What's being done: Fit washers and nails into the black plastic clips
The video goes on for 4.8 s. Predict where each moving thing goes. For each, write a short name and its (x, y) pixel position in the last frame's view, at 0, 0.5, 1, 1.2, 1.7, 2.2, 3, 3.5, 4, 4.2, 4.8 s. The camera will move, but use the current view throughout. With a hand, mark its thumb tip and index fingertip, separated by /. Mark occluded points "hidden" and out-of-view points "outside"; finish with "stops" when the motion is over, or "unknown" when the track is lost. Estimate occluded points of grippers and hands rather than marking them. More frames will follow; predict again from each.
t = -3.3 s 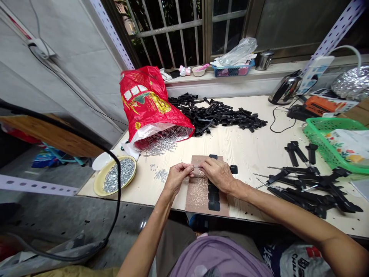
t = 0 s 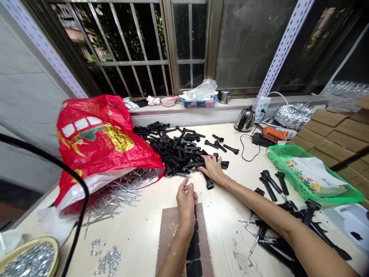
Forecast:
bunch of black plastic clips: hidden (185, 187) (200, 191) (184, 188) (197, 181) (193, 179) (175, 187) (146, 233) outside outside outside
left hand: (192, 183)/(187, 179) (194, 186)/(196, 185) (189, 198)/(197, 184) (187, 191)/(189, 191) (193, 189)/(197, 178) (202, 177)/(199, 173) (194, 190)/(190, 177) (165, 232)/(159, 212) outside outside outside
right hand: (200, 167)/(201, 157) (197, 198)/(196, 189) (200, 176)/(200, 185) (206, 172)/(207, 169) (210, 170)/(210, 167) (208, 175)/(205, 172) (209, 161)/(211, 154) (163, 229)/(161, 223) (137, 223)/(138, 222) (131, 217)/(135, 214) (138, 219)/(136, 214)

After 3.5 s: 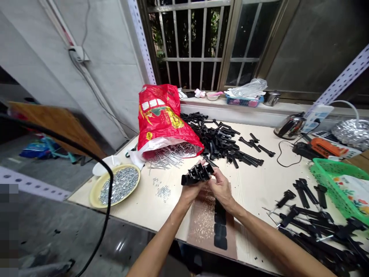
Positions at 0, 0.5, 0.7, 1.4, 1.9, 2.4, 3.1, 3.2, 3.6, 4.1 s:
bunch of black plastic clips: (197, 175) (153, 213) (148, 207) (155, 197) (158, 192) (156, 192) (160, 181) (153, 182) (155, 183) (149, 179)
left hand: (210, 178)/(206, 166) (166, 210)/(164, 207) (161, 205)/(161, 201) (167, 197)/(165, 194) (170, 194)/(170, 192) (168, 193)/(165, 188) (169, 184)/(166, 179) (166, 184)/(164, 180) (165, 183)/(162, 179) (161, 183)/(157, 176)
right hand: (207, 177)/(206, 174) (185, 173)/(184, 173) (177, 170)/(179, 170) (183, 172)/(181, 169) (166, 179)/(166, 173) (182, 166)/(182, 167) (170, 163)/(164, 149) (177, 154)/(176, 151) (179, 159)/(181, 160) (180, 153)/(178, 153)

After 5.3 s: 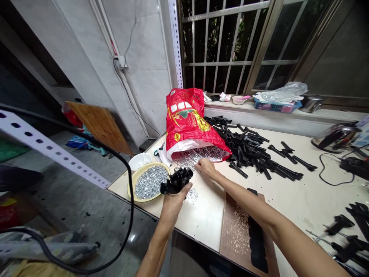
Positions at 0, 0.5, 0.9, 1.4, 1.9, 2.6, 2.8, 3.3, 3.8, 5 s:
bunch of black plastic clips: (177, 181) (179, 179) (189, 176) (174, 177) (182, 178) (202, 176) (205, 176) (216, 169) (225, 169) hidden
left hand: (190, 182)/(186, 179) (194, 184)/(192, 183) (198, 183)/(193, 174) (189, 183)/(184, 177) (192, 183)/(187, 179) (209, 187)/(206, 183) (213, 185)/(210, 180) (232, 181)/(225, 175) (232, 176)/(228, 168) unknown
right hand: (197, 166)/(199, 169) (206, 161)/(200, 151) (197, 161)/(195, 155) (208, 161)/(209, 164) (203, 161)/(206, 162) (206, 177)/(205, 174) (210, 178)/(211, 175) (222, 174)/(216, 167) (234, 168)/(232, 155) (256, 165)/(246, 160)

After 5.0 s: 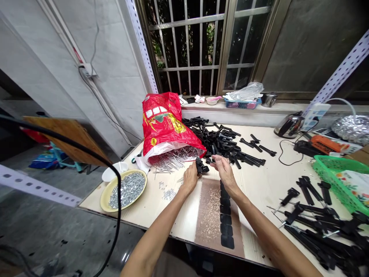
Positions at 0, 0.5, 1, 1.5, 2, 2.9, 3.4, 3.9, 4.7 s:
black plastic clip with nail: (210, 160) (235, 160) (217, 177) (213, 184) (228, 196) (238, 204) (239, 204) (265, 191) (265, 186)
right hand: (218, 159)/(213, 156) (238, 159)/(235, 158) (215, 176)/(209, 176) (207, 185)/(205, 182) (196, 195)/(193, 193) (206, 194)/(204, 193) (207, 195)/(205, 194) (235, 183)/(233, 183) (239, 197)/(238, 203)

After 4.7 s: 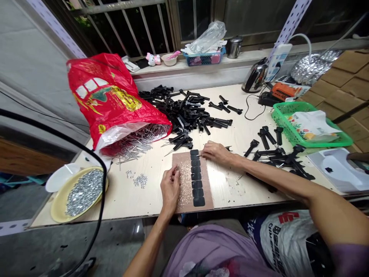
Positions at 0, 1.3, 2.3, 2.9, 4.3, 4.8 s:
black plastic clip with nail: hidden hidden (181, 166) (199, 168) (228, 170) (231, 162)
left hand: (179, 173)/(178, 166) (157, 185)/(160, 177) (133, 178)/(138, 176) (151, 173)/(155, 171) (188, 169)/(191, 172) (179, 166)/(179, 160)
right hand: (204, 167)/(205, 172) (171, 153)/(173, 155) (150, 175)/(148, 173) (163, 170)/(165, 170) (198, 168)/(198, 171) (206, 170)/(206, 172)

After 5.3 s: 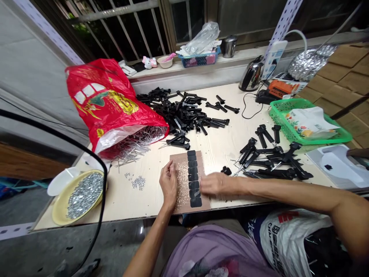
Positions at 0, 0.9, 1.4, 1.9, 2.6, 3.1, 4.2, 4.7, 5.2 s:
black plastic clip with nail: hidden hidden hidden (179, 161) (196, 164) (201, 166) (209, 168) (223, 164) (223, 165)
left hand: (174, 166)/(173, 161) (174, 167)/(173, 162) (118, 195)/(121, 189) (126, 185)/(129, 184) (149, 174)/(153, 171) (157, 173)/(161, 170) (167, 173)/(172, 171) (175, 174)/(172, 165) (175, 173)/(172, 165)
right hand: (201, 174)/(203, 177) (202, 152)/(204, 151) (164, 147)/(165, 148) (155, 165)/(152, 163) (163, 172)/(162, 170) (168, 171)/(171, 169) (179, 171)/(179, 171) (201, 176)/(201, 181) (200, 171)/(204, 176)

